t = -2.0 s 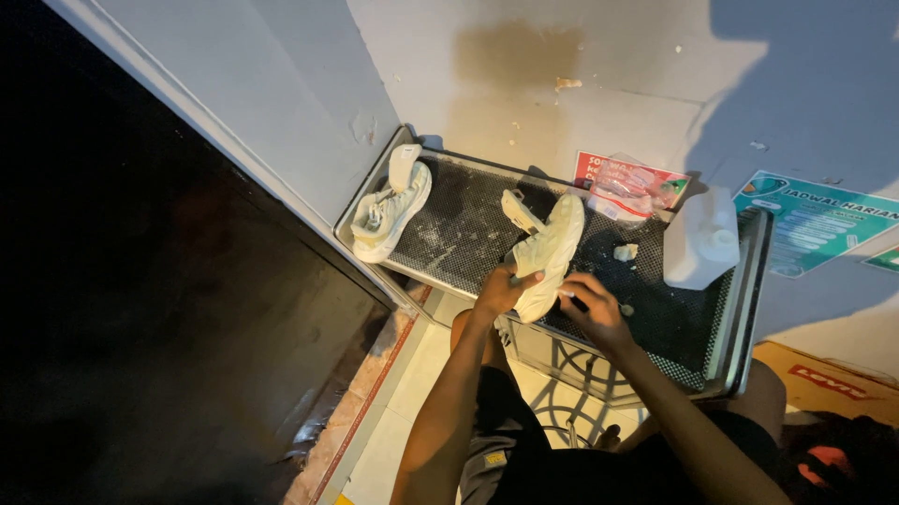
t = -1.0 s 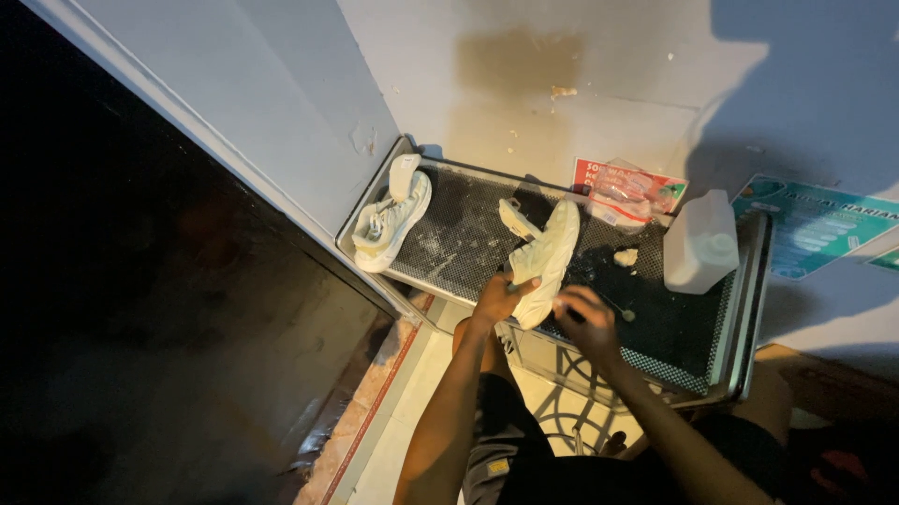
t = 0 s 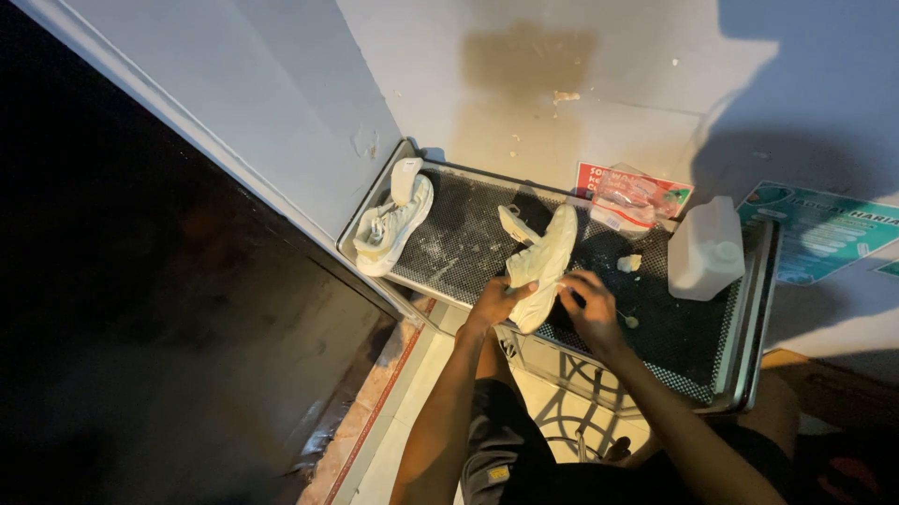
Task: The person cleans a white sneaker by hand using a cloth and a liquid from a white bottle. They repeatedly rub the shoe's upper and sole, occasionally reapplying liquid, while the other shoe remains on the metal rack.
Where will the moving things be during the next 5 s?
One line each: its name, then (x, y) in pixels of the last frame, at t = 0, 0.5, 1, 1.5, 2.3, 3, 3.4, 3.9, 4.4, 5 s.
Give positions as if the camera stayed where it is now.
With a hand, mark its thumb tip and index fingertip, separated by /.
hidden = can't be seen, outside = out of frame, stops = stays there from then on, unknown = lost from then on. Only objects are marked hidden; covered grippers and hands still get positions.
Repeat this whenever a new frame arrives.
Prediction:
right hand: (560, 290)/(559, 285) (553, 288)/(548, 283) (549, 289)/(546, 282) (551, 308)/(545, 303) (556, 306)/(549, 302) (552, 316)/(546, 312) (557, 309)/(553, 305) (555, 307)/(553, 306) (562, 293)/(561, 290) (561, 302)/(559, 301)

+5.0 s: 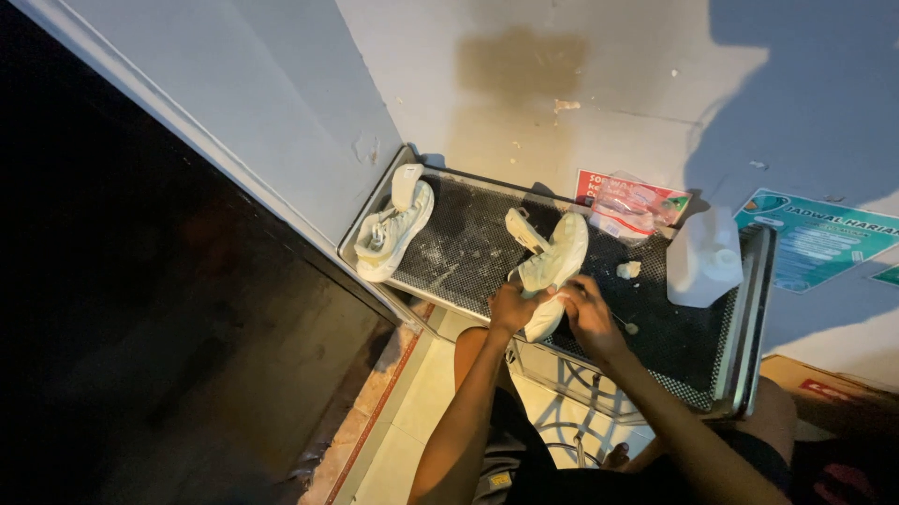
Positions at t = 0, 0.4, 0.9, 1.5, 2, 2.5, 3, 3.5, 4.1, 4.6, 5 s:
white sneaker: (555, 265) (552, 263) (551, 266) (564, 268) (545, 240) (540, 234) (538, 232) (546, 239) (539, 236) stops
small white cloth scrap: (559, 293) (563, 295) (568, 298) (575, 301) (580, 271) (571, 278) (561, 292) (573, 271) (560, 292) (558, 281) (556, 299)
left hand: (555, 286)/(536, 295) (551, 291)/(531, 299) (546, 295)/(530, 303) (572, 292)/(553, 284) (555, 272)/(549, 266) (559, 266)/(547, 268) (554, 265)/(544, 268) (562, 265)/(551, 278) (556, 268)/(548, 280) (546, 262)/(545, 293) (548, 256)/(543, 289)
right hand: (560, 298)/(559, 297) (551, 304)/(549, 302) (545, 310)/(542, 307) (572, 302)/(572, 300) (576, 274)/(573, 265) (576, 283)/(570, 276) (562, 294)/(558, 285) (575, 278)/(568, 271) (560, 295)/(557, 291) (564, 286)/(555, 280) (561, 301)/(552, 303)

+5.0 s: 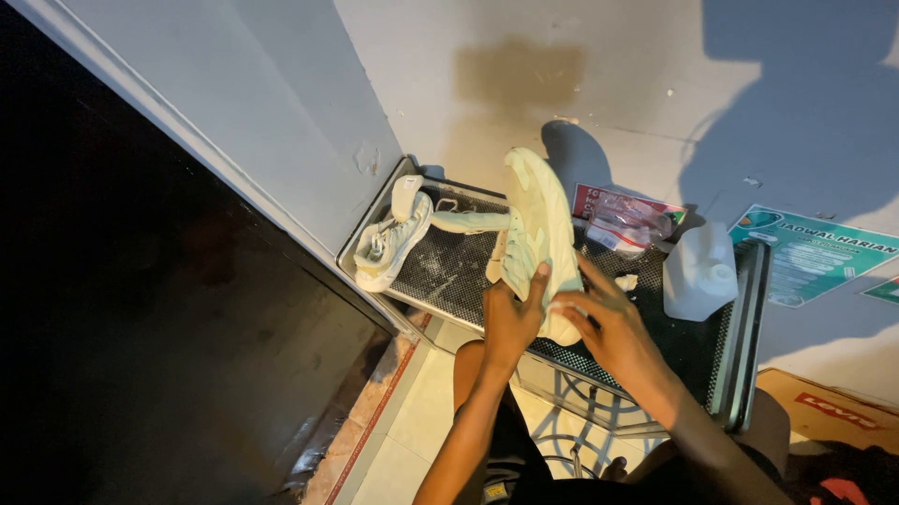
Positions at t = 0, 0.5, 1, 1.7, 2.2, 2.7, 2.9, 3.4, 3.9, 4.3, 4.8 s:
small white cloth scrap: (556, 306) (559, 303) (583, 268) (589, 269) (575, 293) (557, 321) (561, 306) (559, 305) (554, 316) (562, 305) (564, 310)
left hand: (549, 262)/(544, 295) (541, 271)/(540, 304) (585, 291)/(547, 258) (549, 276)/(547, 296) (548, 271)/(547, 289) (543, 267)/(535, 299) (540, 272)/(528, 302) (542, 269)/(528, 297) (537, 269)/(527, 299) (540, 263)/(530, 295) (545, 260)/(535, 294)
right hand: (562, 308)/(552, 309) (558, 301)/(548, 292) (579, 271)/(576, 265) (591, 271)/(586, 263) (579, 291)/(568, 288) (559, 321)/(548, 318) (567, 311)/(553, 304) (563, 312)/(554, 305) (556, 322)/(548, 317) (562, 309)/(554, 306) (560, 312)/(554, 313)

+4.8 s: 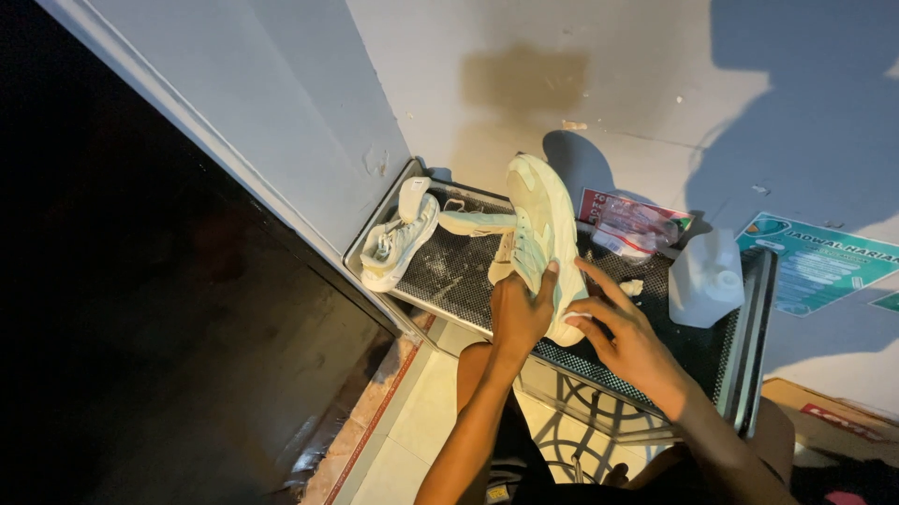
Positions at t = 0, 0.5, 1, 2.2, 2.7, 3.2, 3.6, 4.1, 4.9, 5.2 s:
small white cloth scrap: (575, 314) (581, 309) (589, 299) (582, 309) (583, 303) (582, 308) (583, 300) (579, 306) stops
right hand: (571, 316)/(565, 317) (579, 312)/(572, 311) (589, 305)/(581, 305) (583, 314)/(575, 309) (588, 308)/(575, 298) (585, 312)/(577, 309) (591, 310)/(581, 299) (578, 310)/(571, 308) (582, 307)/(575, 304) (579, 313)/(572, 310)

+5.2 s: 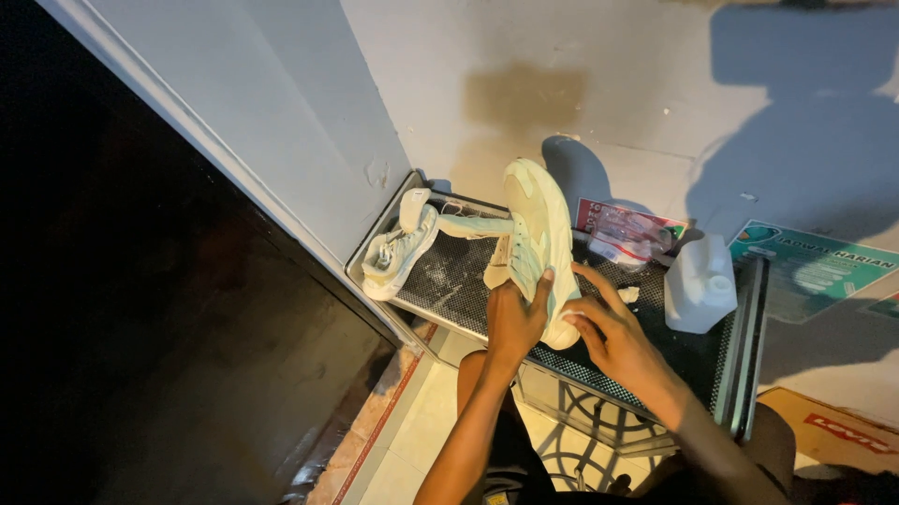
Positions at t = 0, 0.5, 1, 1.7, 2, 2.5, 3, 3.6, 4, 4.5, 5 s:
small white cloth scrap: (567, 313) (562, 308) (556, 321) (560, 311) (563, 302) (578, 298) (590, 293) (589, 304) stops
left hand: (551, 271)/(543, 305) (550, 266)/(540, 301) (551, 266)/(542, 297) (553, 267)/(543, 296) (562, 267)/(546, 286) (569, 281)/(552, 291) (572, 292)/(550, 292) (561, 292)/(546, 290) (561, 286)/(548, 288) (559, 283)/(548, 293) (559, 285)/(547, 297)
right hand: (570, 317)/(564, 315) (565, 312)/(556, 311) (560, 324)/(552, 326) (563, 317)/(551, 307) (563, 308)/(555, 304) (574, 296)/(568, 294) (592, 296)/(585, 292) (589, 312)/(578, 298) (584, 311)/(580, 296) (582, 313)/(574, 305) (579, 309)/(572, 301)

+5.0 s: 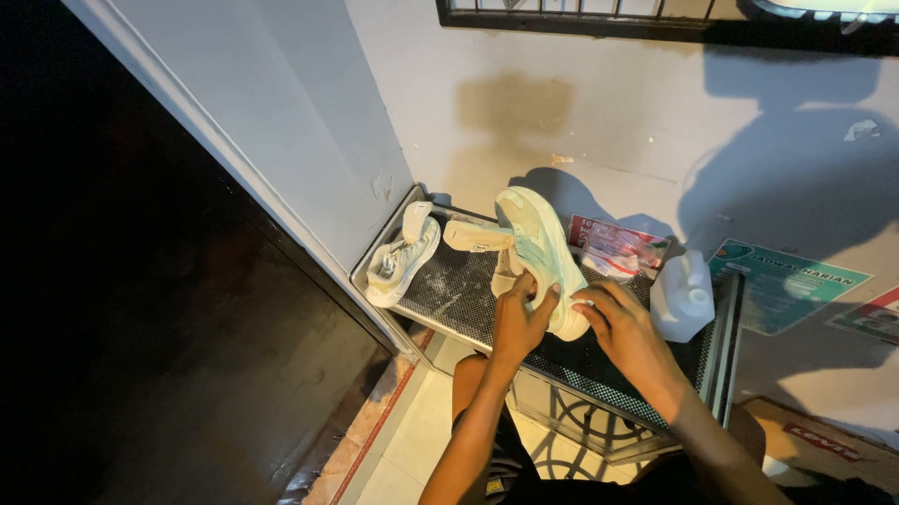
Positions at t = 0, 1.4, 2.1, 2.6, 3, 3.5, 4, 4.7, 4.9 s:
left hand: (558, 285)/(547, 296) (562, 283)/(549, 297) (564, 279)/(554, 291) (568, 280)/(557, 293) (571, 281)/(557, 296) (567, 290)/(557, 305) stops
right hand: (576, 307)/(570, 300) (585, 303)/(574, 298) (581, 311)/(574, 305) (590, 311)/(580, 307) (585, 304)/(576, 300) (585, 316)/(576, 311) (585, 325)/(575, 319) (597, 324)/(577, 319) (594, 331)/(574, 329)

